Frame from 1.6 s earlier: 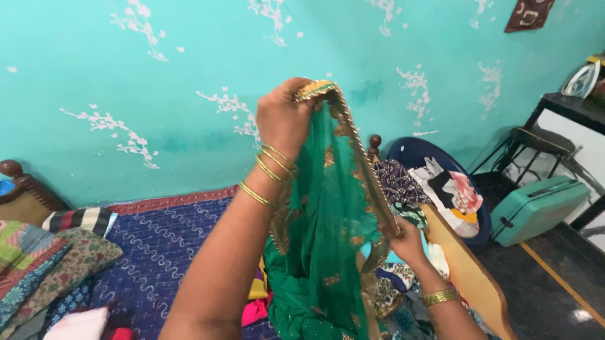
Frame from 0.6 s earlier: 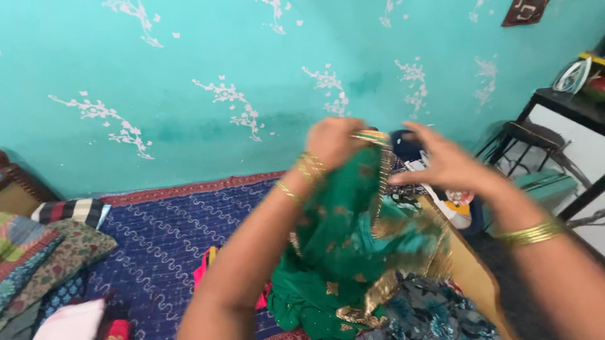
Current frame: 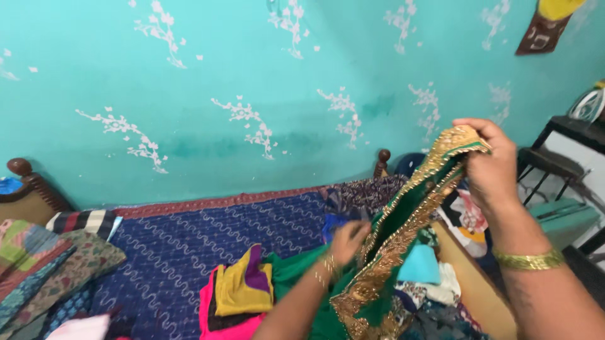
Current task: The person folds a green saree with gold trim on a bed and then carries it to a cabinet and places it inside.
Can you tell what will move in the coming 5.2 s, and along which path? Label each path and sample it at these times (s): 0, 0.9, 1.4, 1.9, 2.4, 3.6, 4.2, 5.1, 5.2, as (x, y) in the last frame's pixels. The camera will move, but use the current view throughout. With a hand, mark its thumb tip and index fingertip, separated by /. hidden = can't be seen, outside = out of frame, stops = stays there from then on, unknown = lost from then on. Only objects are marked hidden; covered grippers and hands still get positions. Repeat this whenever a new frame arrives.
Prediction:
green saree with gold trim: (388, 250) (408, 239) (381, 267) (421, 258) (459, 265) (425, 243) (373, 259) (394, 255) (388, 253)
left hand: (373, 226)/(370, 220) (340, 200)/(337, 195) (418, 188)/(412, 167) (428, 219)/(425, 206) (366, 199)/(366, 204) (320, 119)/(315, 114) (404, 149)/(405, 144) (317, 209)/(317, 204) (312, 180)/(311, 174)
right hand: (458, 141)/(456, 122) (575, 152)/(568, 148) (408, 195)/(407, 175) (501, 160)/(498, 143) (589, 150)/(595, 144) (575, 163)/(587, 163) (395, 183)/(410, 155) (493, 153)/(495, 150) (488, 153)/(492, 150)

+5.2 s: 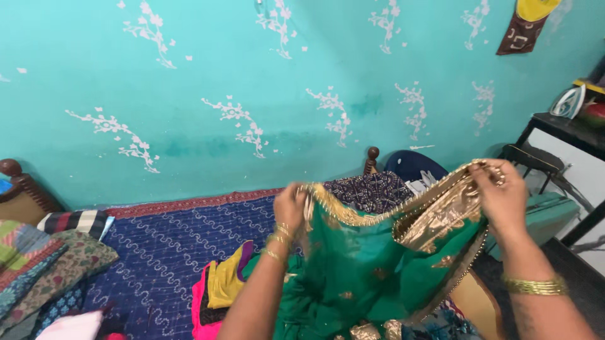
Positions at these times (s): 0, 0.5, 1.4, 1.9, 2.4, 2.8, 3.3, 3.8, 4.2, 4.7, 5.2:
green saree with gold trim: (378, 264) (375, 275) (393, 274) (364, 233) (372, 257) (375, 262) (383, 247) (360, 226) (358, 252) (378, 249) (334, 262)
left hand: (304, 192)/(303, 186) (395, 182)/(386, 170) (360, 276)/(369, 273) (267, 139)/(265, 140) (365, 191)/(364, 169) (380, 221)/(377, 216) (309, 252)/(309, 251) (338, 109)/(334, 104) (376, 174)/(369, 162) (330, 260)/(328, 259) (339, 191)/(337, 187)
right hand: (473, 166)/(476, 164) (391, 199)/(394, 187) (456, 188)/(460, 183) (441, 183)/(448, 178) (398, 179)/(401, 174) (409, 170)/(415, 165) (454, 146)/(467, 148) (441, 137)/(478, 118) (374, 186)/(371, 174) (433, 148)/(428, 125) (339, 213)/(337, 184)

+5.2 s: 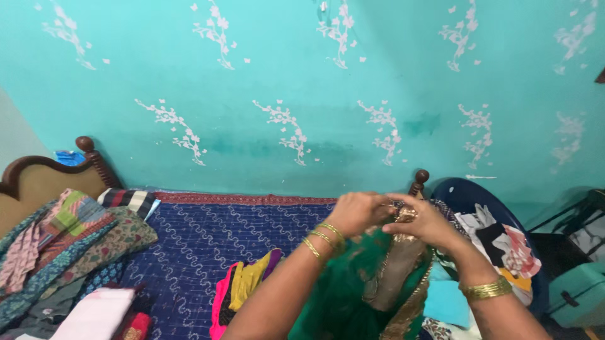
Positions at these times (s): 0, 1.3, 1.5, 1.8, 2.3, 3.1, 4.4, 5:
green saree with gold trim: (373, 283) (422, 245) (419, 224) (414, 255) (414, 258) (409, 259) (407, 271) (393, 276)
left hand: (390, 209)/(388, 204) (326, 180)/(322, 181) (337, 107)/(333, 106) (425, 173)/(414, 170) (387, 244)/(383, 235) (412, 209)/(405, 205) (389, 253)/(380, 247) (415, 211)/(412, 206)
right hand: (387, 231)/(388, 200) (541, 151)/(547, 150) (521, 142)/(535, 138) (421, 206)/(420, 175) (447, 184)/(447, 175) (430, 196)/(430, 193) (448, 191)/(447, 189) (408, 223)/(406, 203)

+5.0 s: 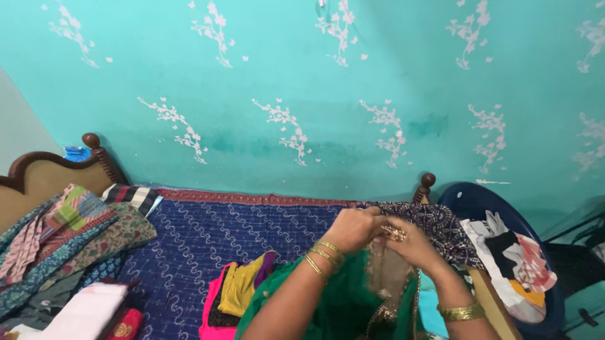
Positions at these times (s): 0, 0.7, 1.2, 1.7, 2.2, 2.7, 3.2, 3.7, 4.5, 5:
green saree with gold trim: (359, 293) (374, 281) (370, 288) (373, 277) (357, 292) (368, 274) (369, 305) (384, 290) (376, 281) (357, 281)
left hand: (385, 227)/(383, 222) (350, 221)/(349, 215) (378, 246)/(374, 235) (324, 221)/(321, 218) (372, 249)/(363, 236) (333, 227)/(327, 225) (377, 257)/(373, 237) (336, 251)/(334, 245) (313, 231)/(318, 222) (357, 216)/(355, 209)
right hand: (381, 239)/(382, 217) (429, 203)/(442, 187) (393, 229)/(397, 223) (431, 196)/(454, 177) (383, 226)/(383, 221) (422, 201)/(436, 185) (394, 248)/(394, 244) (456, 201)/(467, 191) (455, 223)/(450, 212) (389, 233)/(391, 214)

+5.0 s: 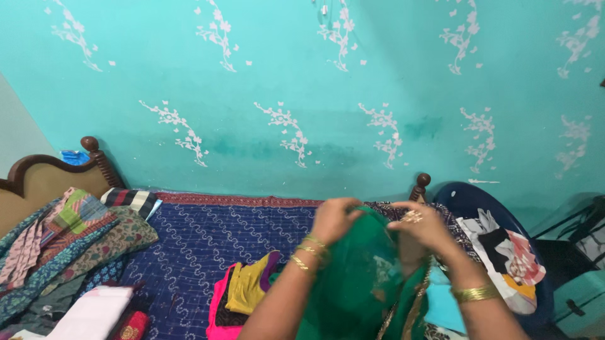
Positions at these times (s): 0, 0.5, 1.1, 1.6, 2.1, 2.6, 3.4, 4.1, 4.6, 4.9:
green saree with gold trim: (364, 279) (378, 297) (386, 274) (372, 258) (350, 293) (376, 309) (344, 330) outside outside outside
left hand: (363, 213)/(360, 207) (413, 210)/(405, 210) (346, 222)/(344, 215) (291, 211)/(281, 208) (317, 219)/(307, 227) (402, 249)/(400, 244) (369, 282)/(378, 267) (404, 321)/(402, 309) outside outside
right hand: (394, 229)/(394, 210) (389, 249)/(390, 238) (465, 203)/(465, 201) (485, 196)/(488, 194) (428, 219)/(435, 217) (407, 248)/(410, 240) (395, 282)/(404, 268) (398, 338)/(412, 300) outside outside

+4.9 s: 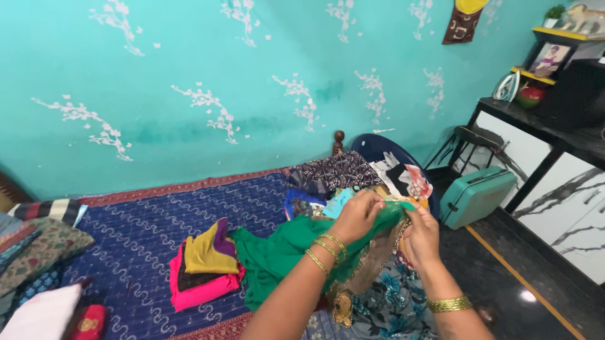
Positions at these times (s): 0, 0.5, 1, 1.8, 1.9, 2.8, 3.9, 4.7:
green saree with gold trim: (336, 253) (342, 233) (353, 225) (374, 198) (361, 175) (371, 188) (349, 202) (342, 206)
left hand: (383, 207)/(380, 204) (338, 221)/(334, 220) (353, 223)/(352, 220) (318, 151)/(317, 146) (296, 96)/(297, 87) (333, 192)/(332, 190) (336, 155)/(338, 152) (325, 184)/(325, 179)
right hand: (409, 206)/(402, 200) (425, 175)/(419, 167) (444, 167)/(439, 161) (473, 146)/(469, 142) (459, 136)/(457, 130) (461, 86)/(458, 84) (419, 125)/(423, 127) (359, 148)/(356, 143)

